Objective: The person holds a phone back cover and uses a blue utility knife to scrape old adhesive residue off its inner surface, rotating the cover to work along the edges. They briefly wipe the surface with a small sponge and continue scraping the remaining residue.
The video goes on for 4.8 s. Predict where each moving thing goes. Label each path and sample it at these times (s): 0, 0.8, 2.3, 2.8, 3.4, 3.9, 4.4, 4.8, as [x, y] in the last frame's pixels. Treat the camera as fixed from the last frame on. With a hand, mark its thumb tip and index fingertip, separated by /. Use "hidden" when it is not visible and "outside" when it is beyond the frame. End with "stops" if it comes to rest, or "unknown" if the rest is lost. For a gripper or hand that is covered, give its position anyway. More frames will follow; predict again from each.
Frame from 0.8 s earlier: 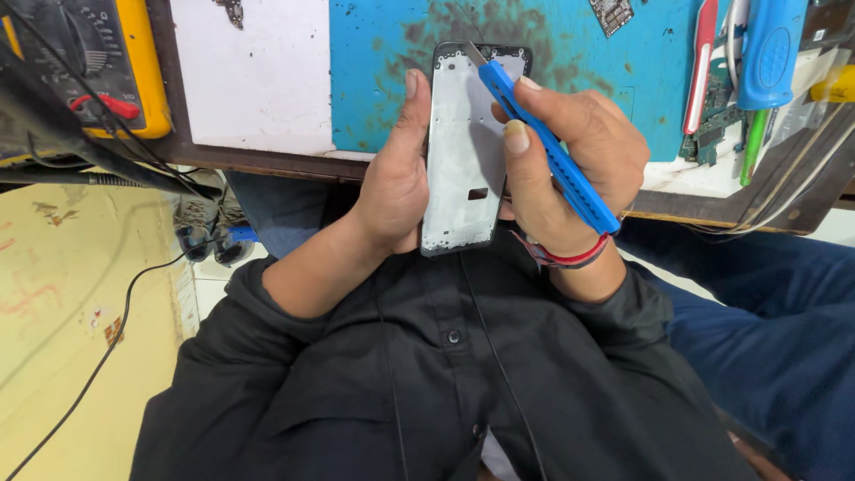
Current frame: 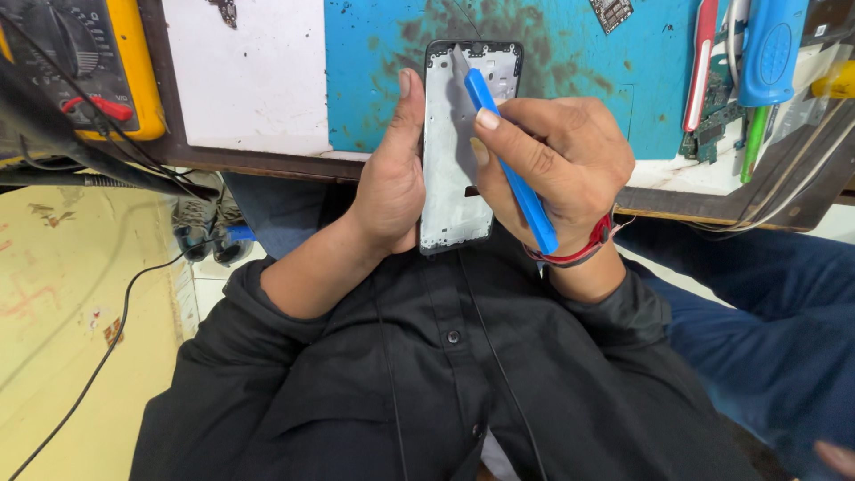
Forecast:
phone back cover with silver inner surface: [465, 147] [465, 145] [468, 150] [461, 137] [453, 107] [464, 137] stops
blue utility knife: [509, 158] [505, 155] [505, 161] [524, 169] [507, 241] [521, 176] [528, 175] [539, 162]
left hand: [401, 79]/[482, 73] [402, 79]/[484, 79] [410, 88]/[479, 83] [399, 65]/[506, 97] [378, 34]/[494, 53] [400, 62]/[501, 95] [403, 64]/[505, 100] [400, 62]/[509, 97]
right hand: [479, 139]/[479, 116] [481, 141]/[475, 116] [464, 142]/[474, 115] [482, 165]/[481, 136] [469, 242]/[460, 222] [480, 183]/[487, 150] [489, 179]/[495, 152] [503, 158]/[506, 139]

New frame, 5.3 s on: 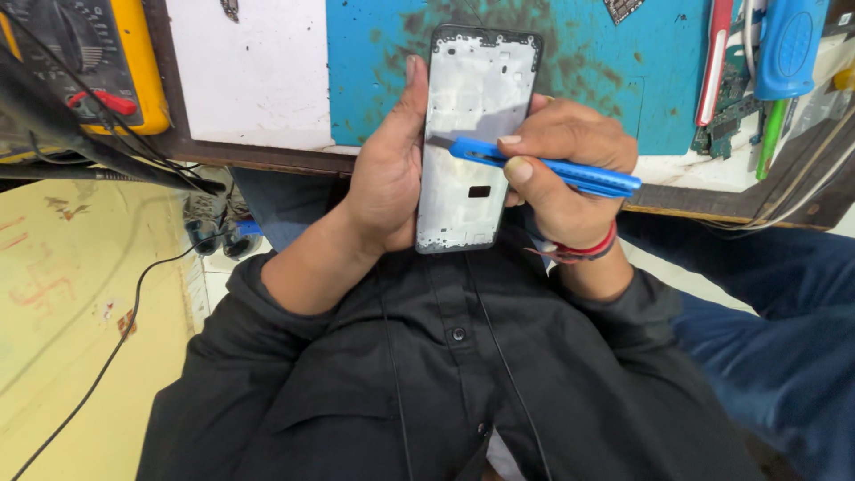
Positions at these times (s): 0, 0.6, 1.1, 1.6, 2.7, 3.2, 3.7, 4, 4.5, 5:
phone back cover with silver inner surface: [473, 138] [476, 132] [480, 124] [471, 121] [481, 122] [418, 48] [383, 35] [378, 29] [521, 4] outside
blue utility knife: [538, 166] [541, 157] [544, 137] [536, 199] [583, 127] [511, 212] [457, 281] [528, 256] [670, 16] hidden
left hand: [408, 61]/[521, 96] [407, 56]/[526, 94] [410, 48]/[518, 88] [409, 56]/[515, 75] [399, 86]/[493, 58] outside/[443, 9] [243, 23]/outside [244, 34]/outside outside [323, 61]/[336, 24]
right hand: [509, 158]/[504, 140] [514, 156]/[511, 140] [516, 145]/[522, 115] [496, 205]/[502, 175] [490, 175]/[491, 84] [456, 189]/[447, 148] [446, 223]/[427, 173] [473, 202]/[481, 164] [608, 40]/[597, 36] outside

